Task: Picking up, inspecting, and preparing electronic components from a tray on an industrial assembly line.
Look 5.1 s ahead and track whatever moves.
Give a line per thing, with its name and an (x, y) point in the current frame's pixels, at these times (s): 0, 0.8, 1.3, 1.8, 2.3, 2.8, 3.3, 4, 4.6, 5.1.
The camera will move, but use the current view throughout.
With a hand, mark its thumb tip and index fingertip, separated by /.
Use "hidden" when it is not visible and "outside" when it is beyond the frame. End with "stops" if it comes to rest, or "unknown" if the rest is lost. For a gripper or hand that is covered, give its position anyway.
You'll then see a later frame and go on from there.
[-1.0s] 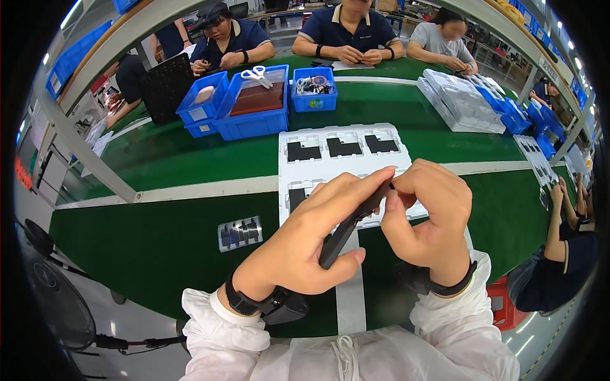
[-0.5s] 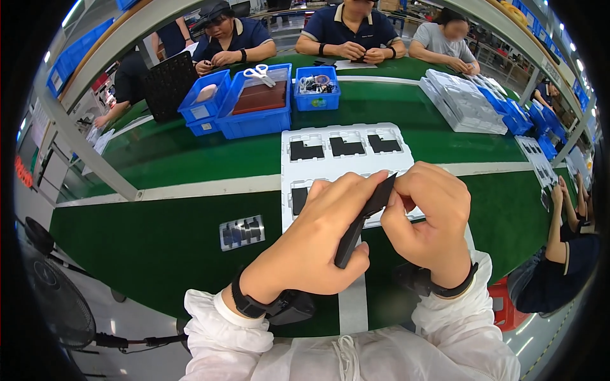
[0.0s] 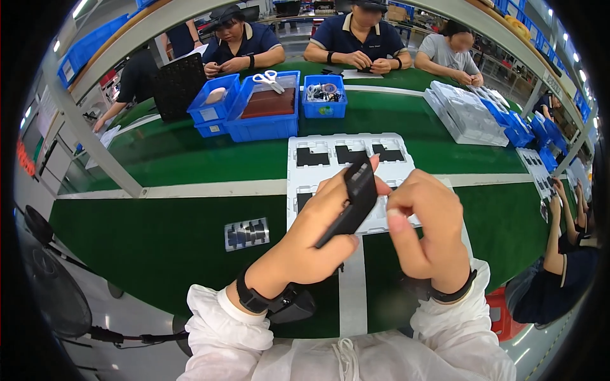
black L-shaped electronic component: (353, 205) (361, 213) (361, 209) (367, 211) (367, 223) (366, 236) (365, 203) (363, 209) (363, 202) (366, 199)
left hand: (349, 247)/(374, 167) (359, 252)/(366, 152) (349, 194)/(352, 164) (356, 235)/(348, 148) (381, 280)/(370, 166) (351, 242)/(344, 147) (341, 216)/(333, 184) (333, 207)/(328, 171) (352, 205)/(365, 176) (332, 272)/(325, 243)
right hand: (390, 205)/(397, 206) (389, 194)/(379, 199) (375, 207)/(377, 205) (393, 200)/(384, 199) (396, 199)/(386, 201) (368, 197)/(349, 222) (426, 194)/(385, 191) (392, 202)/(390, 206) (394, 187)/(376, 185) (374, 197)/(373, 199)

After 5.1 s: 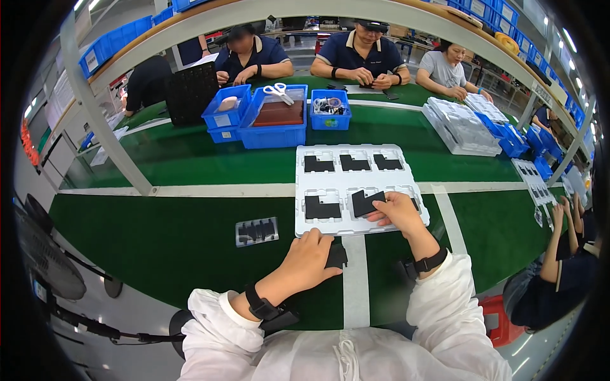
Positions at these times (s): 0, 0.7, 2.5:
small black adhesive patch: (335, 256) (336, 256) (351, 269)
left hand: (335, 270)/(329, 243) (333, 258)/(330, 240) (345, 270)/(344, 261)
right hand: (375, 201)/(374, 204) (372, 214)/(377, 210) (444, 221)/(446, 222)

